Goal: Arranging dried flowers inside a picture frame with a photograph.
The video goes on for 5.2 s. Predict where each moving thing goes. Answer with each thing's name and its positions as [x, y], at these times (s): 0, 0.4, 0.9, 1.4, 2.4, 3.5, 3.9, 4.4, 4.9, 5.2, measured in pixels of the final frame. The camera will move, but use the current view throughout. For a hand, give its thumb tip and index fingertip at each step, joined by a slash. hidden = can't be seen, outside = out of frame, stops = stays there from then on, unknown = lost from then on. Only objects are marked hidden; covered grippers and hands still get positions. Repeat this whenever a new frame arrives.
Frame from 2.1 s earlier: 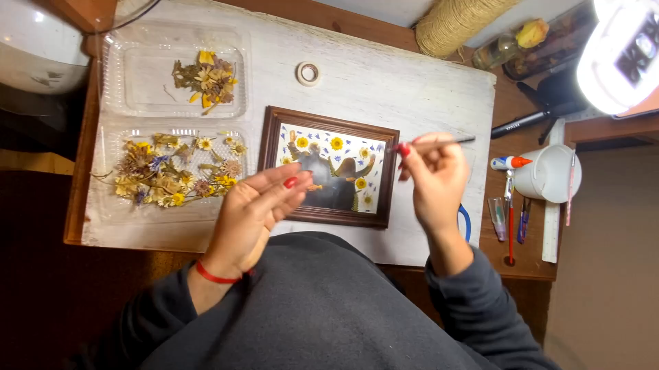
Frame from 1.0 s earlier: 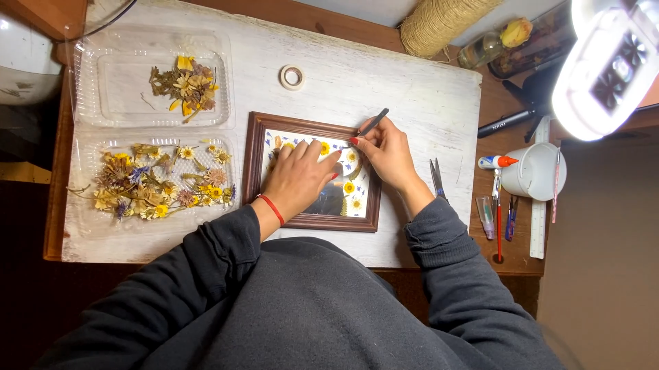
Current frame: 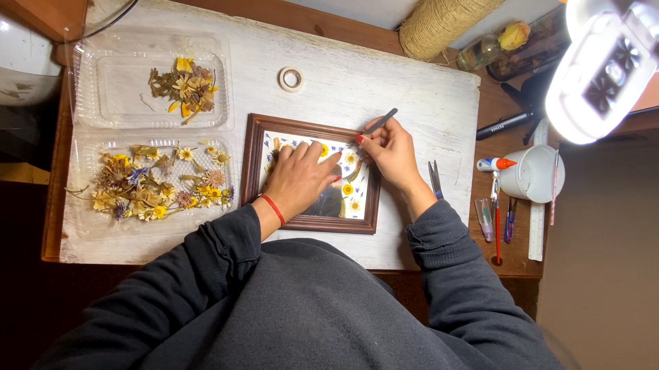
metal tweezers: [375, 126] [365, 150] [349, 153] [353, 151] [361, 159] [360, 160] [410, 133] [395, 122] [398, 127] [401, 133]
small white tape roll: [290, 79] [290, 79] [290, 79] [290, 79] [290, 79] [290, 79] [290, 79] [293, 79] [304, 108] [288, 239]
left hand: [333, 180]/[338, 154] [297, 166]/[287, 133] [243, 193]/[232, 162] [241, 191]/[232, 161] [242, 194]/[233, 166] [247, 184]/[245, 163] [270, 119]/[280, 110] [289, 99]/[291, 93] [300, 120]/[297, 118] [281, 246]/[287, 238]
right hand: [361, 139]/[366, 129] [361, 161]/[352, 155] [344, 166]/[350, 166] [347, 163]/[347, 161] [356, 171]/[356, 171] [355, 171]/[354, 170] [402, 140]/[398, 152] [395, 135]/[404, 132] [401, 139]/[408, 131] [313, 248]/[307, 223]

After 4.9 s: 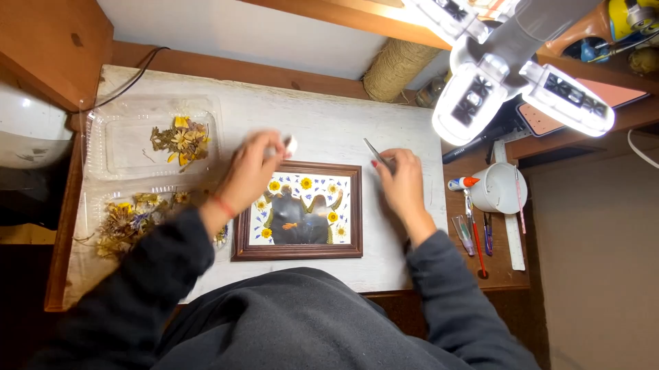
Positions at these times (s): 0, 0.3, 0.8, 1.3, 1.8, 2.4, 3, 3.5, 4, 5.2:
small white tape roll: [287, 145] [280, 263] [285, 304] [290, 327] [301, 333] [306, 323] [305, 327] [310, 320] [310, 308] [311, 323]
blue and black scissors: [423, 223] [423, 223] [423, 223] [423, 223] [423, 223] [423, 223] [423, 223] [423, 223] [421, 220] [379, 293]
left hand: [285, 156]/[282, 154] [274, 271]/[280, 263] [288, 317]/[296, 285] [296, 342]/[306, 308] [303, 350]/[312, 317] [309, 343]/[316, 316] [308, 344]/[316, 323] [309, 334]/[314, 312] [308, 322]/[316, 297] [308, 337]/[318, 309]
right hand: [379, 164]/[383, 156] [303, 268]/[295, 244] [301, 312]/[288, 304] [305, 324]/[304, 312] [317, 327]/[320, 319] [322, 313]/[333, 305] [320, 314]/[329, 280] [356, 268]/[356, 257] [418, 245]/[431, 233] [411, 333]/[394, 304]

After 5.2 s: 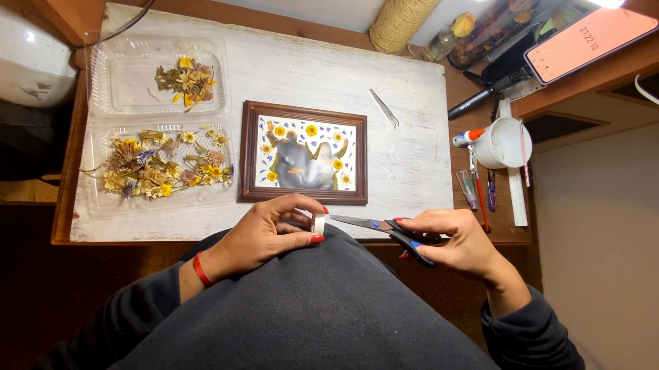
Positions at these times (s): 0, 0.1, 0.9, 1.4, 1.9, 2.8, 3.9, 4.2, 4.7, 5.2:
small white tape roll: [318, 225] [318, 226] [318, 228] [317, 230] [319, 232] [317, 234] [320, 235] [320, 219] [337, 136] [310, 71]
blue and black scissors: [383, 227] [379, 228] [378, 226] [372, 224] [371, 224] [368, 226] [368, 230] [397, 223] [424, 171] [431, 169]
left hand: [314, 240]/[325, 217] [315, 242]/[326, 218] [314, 242]/[327, 219] [315, 242]/[328, 219] [313, 243]/[331, 214] [314, 246]/[331, 220] [316, 246]/[331, 221] [315, 235]/[328, 199] [334, 151]/[342, 123] [316, 81]/[319, 53]
right hand: [416, 250]/[399, 222] [413, 251]/[397, 223] [409, 247]/[395, 222] [404, 243]/[388, 218] [404, 242]/[387, 215] [400, 243]/[383, 219] [402, 249]/[383, 224] [398, 247]/[385, 209] [417, 197]/[429, 174] [422, 193]/[444, 175]

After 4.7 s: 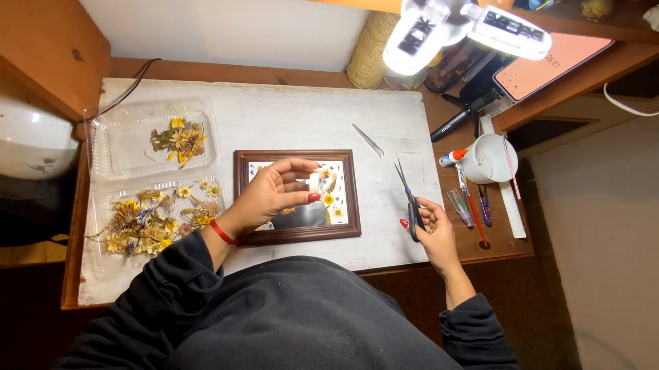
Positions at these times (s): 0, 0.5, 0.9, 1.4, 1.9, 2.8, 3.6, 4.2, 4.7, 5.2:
small white tape roll: [314, 183] [290, 118] [287, 119] stops
left hand: [313, 197]/[318, 170] [297, 126]/[297, 100] [308, 124]/[304, 105] [277, 231]/[316, 225] [268, 260]/[306, 260] [269, 263]/[306, 258] [279, 281]/[312, 221] [250, 260]/[313, 223] [245, 251]/[315, 221] [214, 205]/[321, 239]
right hand: [406, 224]/[415, 200] [411, 218]/[432, 199] [414, 222]/[428, 198] [335, 235]/[363, 229] [314, 267]/[331, 259] [317, 263]/[331, 262] [335, 235]/[351, 236] [328, 232]/[347, 234] [328, 230]/[350, 236] [321, 249]/[336, 240]

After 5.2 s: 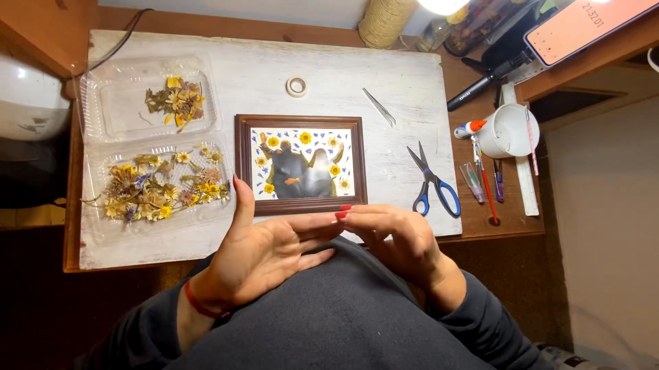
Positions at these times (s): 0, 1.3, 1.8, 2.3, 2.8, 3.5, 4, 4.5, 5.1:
metal tweezers: [379, 106] [379, 106] [379, 106] [379, 106] [379, 106] [378, 94] [381, 95] [391, 102] [331, 122]
left hand: [233, 178]/[344, 216] [240, 184]/[338, 225] [243, 185]/[336, 224] [241, 182]/[332, 216] [212, 163]/[297, 182] [203, 155]/[288, 167] [210, 155]/[287, 164] [210, 151]/[292, 163] [198, 155]/[283, 163]
right hand: [345, 227]/[363, 218] [346, 235]/[345, 226] [343, 233]/[348, 225] [381, 195]/[397, 195] [397, 167]/[400, 162] [381, 109]/[393, 100] [393, 107]/[398, 108] [380, 126]/[379, 119] [333, 131]/[335, 128]

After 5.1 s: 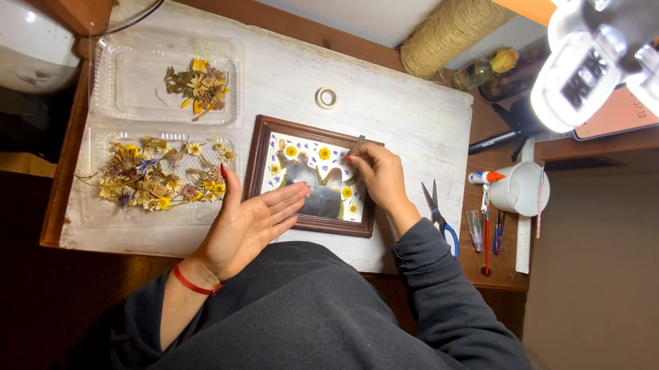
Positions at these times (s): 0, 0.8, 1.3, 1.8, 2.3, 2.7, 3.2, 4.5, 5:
metal tweezers: [353, 150] [361, 139] [361, 119] [369, 155] [356, 191] [354, 194] [357, 192] [357, 193] [352, 205]
left hand: [222, 173]/[300, 186] [220, 169]/[300, 185] [217, 167]/[297, 184] [222, 168]/[310, 193] [228, 173]/[316, 203] [228, 174]/[315, 203] [230, 175]/[317, 203] [246, 180]/[318, 198] [298, 208]/[309, 202]
right hand: [353, 159]/[355, 155] [361, 144]/[367, 142] [363, 124]/[369, 120] [353, 167]/[353, 160] [336, 201]/[336, 194] [334, 201]/[334, 197] [336, 201]/[337, 195] [338, 199]/[338, 198] [337, 203]/[337, 201]

